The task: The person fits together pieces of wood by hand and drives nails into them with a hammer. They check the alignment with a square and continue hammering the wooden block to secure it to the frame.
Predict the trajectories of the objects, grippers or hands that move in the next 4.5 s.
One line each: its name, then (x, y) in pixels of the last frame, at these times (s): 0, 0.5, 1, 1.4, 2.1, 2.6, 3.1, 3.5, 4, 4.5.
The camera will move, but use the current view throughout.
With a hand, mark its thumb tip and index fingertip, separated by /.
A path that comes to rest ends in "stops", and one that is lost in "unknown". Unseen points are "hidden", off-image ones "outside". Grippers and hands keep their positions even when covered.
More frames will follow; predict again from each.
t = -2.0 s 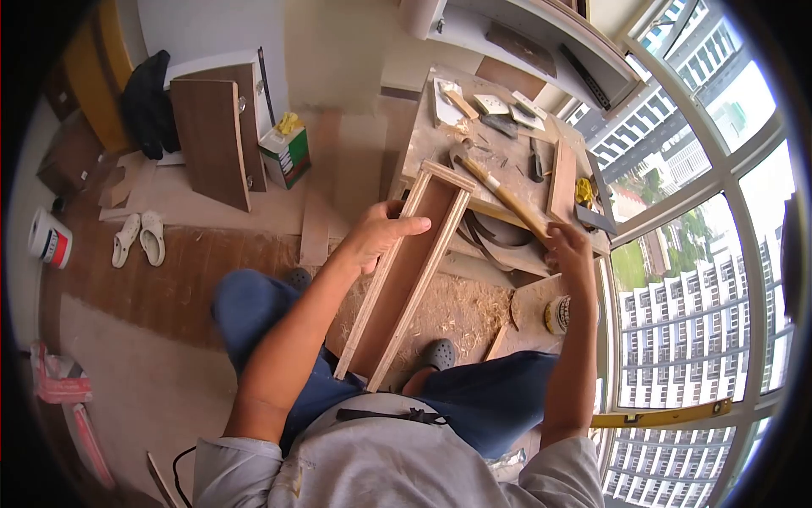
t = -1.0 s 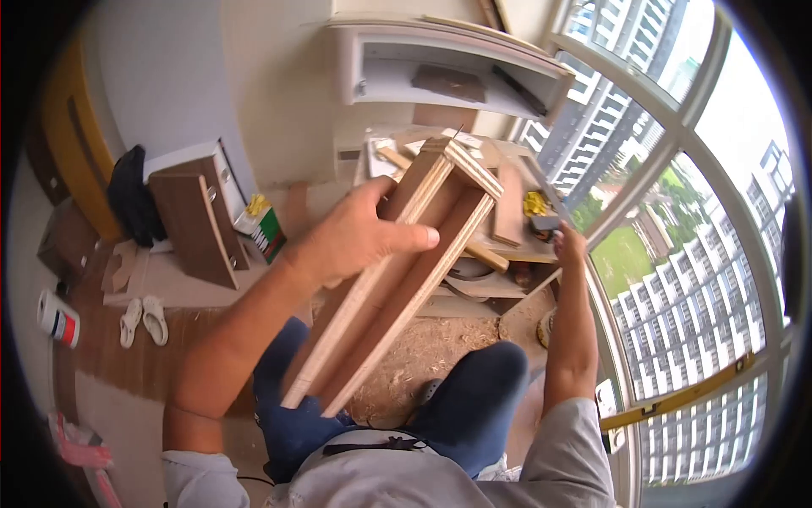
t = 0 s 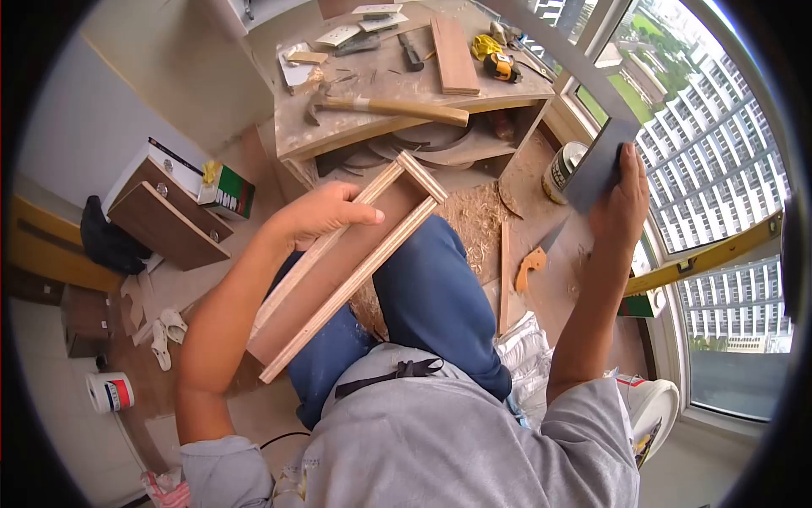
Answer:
plywood channel frame: (345, 267) (344, 275) (348, 288) (355, 311) (359, 288) (359, 288) (343, 329) (357, 316) (341, 297) (350, 295)
metal try square with black handle: (599, 102) (529, 124) (392, 177) (427, 160) (432, 261) (511, 232) (369, 191) (398, 193) (389, 190) (402, 178)
left hand: (380, 218)/(381, 212) (361, 223)/(363, 214) (379, 243)/(350, 204) (409, 280)/(368, 209) (415, 309)/(429, 264) (405, 315)/(354, 200) (390, 262)/(328, 173) (420, 259)/(370, 165) (392, 227)/(342, 152) (384, 196)/(351, 163)
right hand: (627, 145)/(614, 137) (591, 201)/(580, 189) (465, 216)/(466, 215) (499, 218)/(499, 218) (526, 290)/(567, 223) (600, 232)/(603, 236) (465, 235)/(468, 231) (474, 233)/(478, 228) (435, 288)/(436, 276) (405, 213)/(409, 226)

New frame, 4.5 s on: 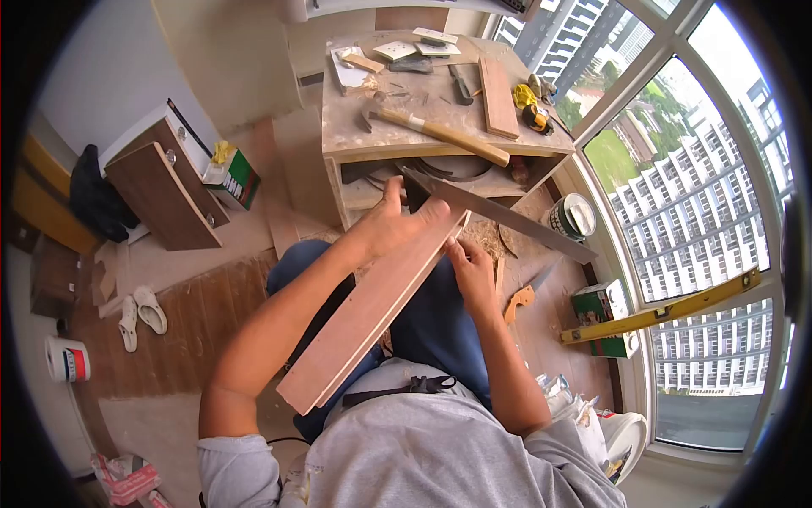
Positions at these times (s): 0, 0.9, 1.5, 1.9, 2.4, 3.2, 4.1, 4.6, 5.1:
plywood channel frame: (374, 305) (394, 240) (454, 220) (452, 212) (458, 201) (455, 199) (444, 178) (491, 215) (474, 185)
metal try square with black handle: (472, 203) (481, 77) (422, 64) (399, 66) (398, 62) (388, 66) (315, 72) (450, 68) (473, 78)
left hand: (440, 215)/(399, 177) (411, 80)/(412, 73) (364, 88)/(361, 89) (339, 95)/(340, 90) (339, 100)/(341, 86) (337, 104)/(338, 91) (287, 111)/(279, 107) (412, 75)/(407, 66) (472, 163)/(432, 112)
right hand: (449, 235)/(443, 247) (441, 116)/(427, 119) (407, 116)/(393, 126) (423, 150)/(413, 156) (432, 186)/(425, 188) (430, 200)/(423, 203) (486, 122)/(500, 125) (536, 186)/(544, 193) (508, 164)/(518, 169)

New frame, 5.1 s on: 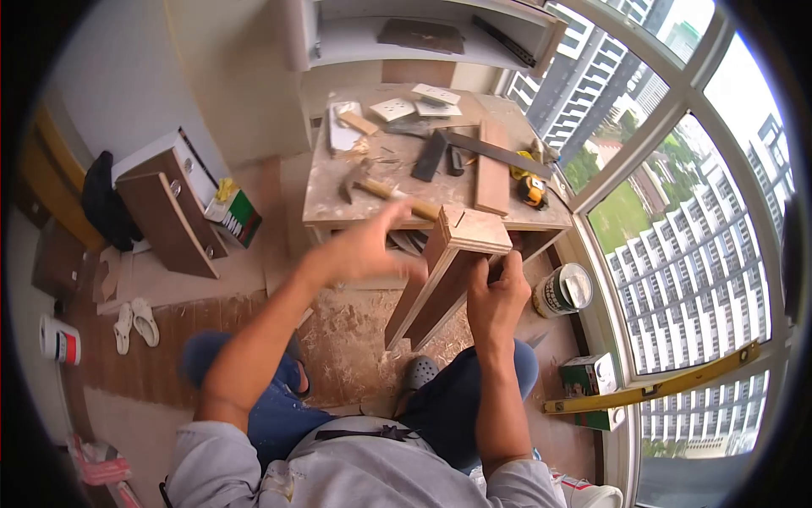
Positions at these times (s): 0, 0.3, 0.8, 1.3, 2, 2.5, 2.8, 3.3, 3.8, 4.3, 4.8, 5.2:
plywood channel frame: (444, 273) (334, 286) (265, 283) (272, 288) (279, 291) (277, 290) (281, 290) (274, 288) (276, 287) (272, 294) (281, 291) (285, 293)
claw hammer with wooden handle: (396, 199) (396, 199) (390, 183) (298, 243) (286, 252) (297, 245) (316, 257) (287, 245) (318, 254) (293, 296) (299, 279) (371, 234)
left hand: (431, 261)/(407, 193) (352, 280)/(333, 247) (293, 266)/(277, 251) (298, 273)/(278, 255) (307, 279)/(289, 260) (304, 277)/(287, 260) (305, 275)/(291, 264) (300, 274)/(284, 261) (303, 276)/(286, 262) (300, 274)/(283, 261) (302, 277)/(287, 267) (307, 283)/(294, 269)
right hand: (479, 256)/(490, 262) (375, 277)/(388, 254) (393, 187)/(404, 194) (310, 275)/(307, 246) (302, 287)/(301, 264) (290, 287)/(296, 263) (321, 287)/(323, 274) (295, 273)/(297, 257) (314, 279)/(317, 256) (308, 300)/(315, 294) (318, 293)/(322, 284) (379, 260)/(387, 259)

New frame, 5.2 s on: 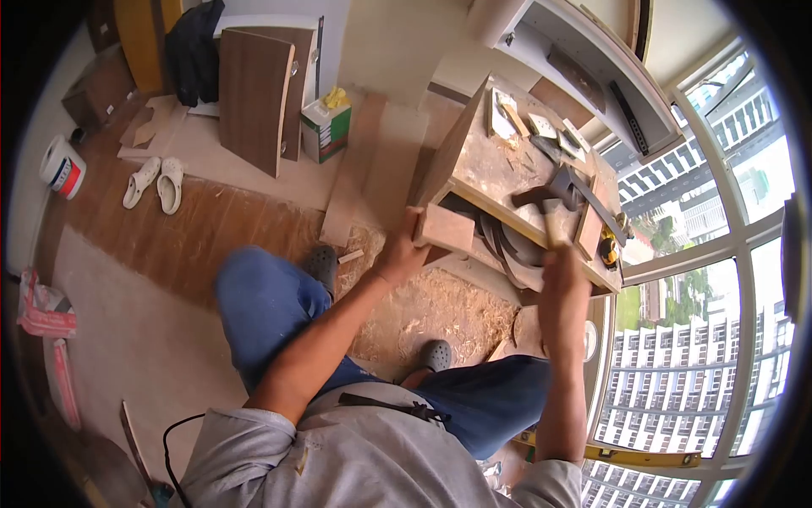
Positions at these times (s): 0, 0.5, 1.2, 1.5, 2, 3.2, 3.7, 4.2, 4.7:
plywood channel frame: (441, 236) (410, 274) (431, 254) (438, 260) (414, 244) (422, 244) stops
claw hammer with wooden handle: (556, 231) (571, 280) (565, 283) (562, 282) (561, 276) (573, 286) (577, 293) (569, 299) (553, 299)
left hand: (434, 233)/(430, 215) (412, 193)/(433, 192) (439, 194)/(462, 206) (436, 246)/(450, 232) (409, 220)/(420, 217) (518, 163)/(519, 162) (522, 158)/(525, 157) (448, 218)/(452, 215) (441, 221)/(441, 222)
right hand: (550, 254)/(551, 255) (580, 269)/(565, 260) (567, 275)/(561, 267) (564, 270)/(559, 264) (562, 266)/(556, 264) (576, 275)/(569, 270) (579, 285)/(571, 280) (572, 293)/(563, 285) (554, 291)/(546, 285)

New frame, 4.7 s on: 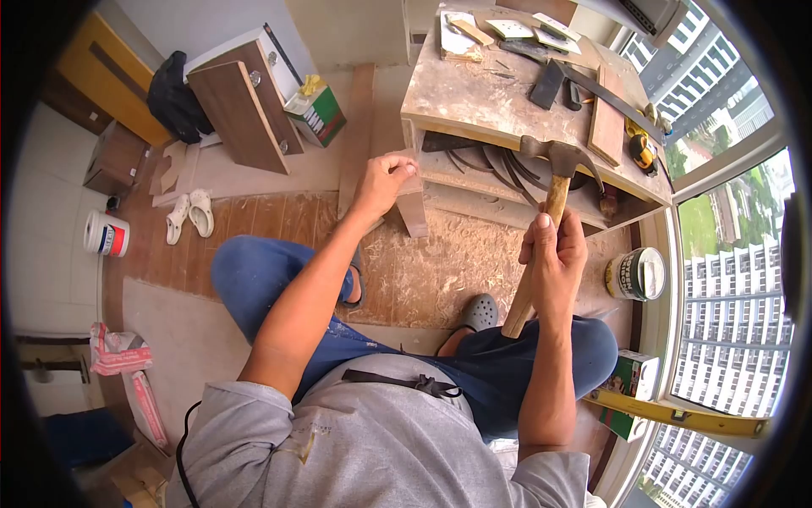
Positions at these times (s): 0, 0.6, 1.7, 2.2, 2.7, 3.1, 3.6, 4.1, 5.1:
plywood channel frame: (411, 198) (413, 198) (414, 186) (413, 185) (410, 181) (407, 189) (415, 184) (427, 197) (396, 243)
claw hammer with wooden handle: (548, 222) (514, 223) (463, 179) (459, 176) (463, 205) (519, 142) (526, 119) (534, 131) (534, 131)
left hand: (412, 164)/(415, 164) (416, 166)/(418, 166) (419, 173)/(420, 173) (419, 172)/(419, 174) (415, 173)/(416, 171) (398, 167)/(405, 159) (406, 211)/(390, 192) (413, 206)/(412, 195) (396, 160)/(399, 122)
right hand: (543, 210)/(536, 205) (500, 210)/(502, 208) (453, 184)/(461, 168) (448, 185)/(456, 171) (447, 200)/(458, 197) (499, 130)/(506, 113) (504, 116)/(508, 95) (439, 208)/(463, 141) (419, 183)/(450, 137)

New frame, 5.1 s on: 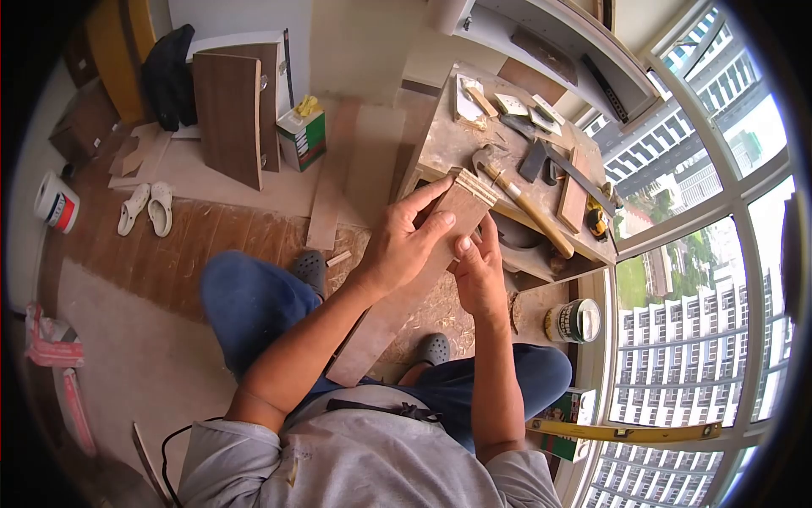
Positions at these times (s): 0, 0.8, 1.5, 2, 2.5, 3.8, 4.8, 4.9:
plywood channel frame: (412, 279) (398, 258) (399, 247) (396, 243) (391, 244) (388, 239) (394, 237) (395, 237)
claw hammer with wooden handle: (523, 201) (523, 201) (523, 201) (523, 201) (518, 201) (428, 266) (442, 248) (452, 251)
left hand: (449, 213)/(450, 180) (412, 119)/(447, 166) (392, 218)/(399, 223) (392, 223)/(388, 234) (389, 224)/(378, 236) stops
right hand: (464, 234)/(473, 199) (433, 215)/(461, 186) (398, 264)/(419, 218) (400, 255)/(419, 215) (506, 182)/(513, 178) (423, 271)/(433, 268) (433, 254)/(442, 255) (435, 259)/(443, 258)

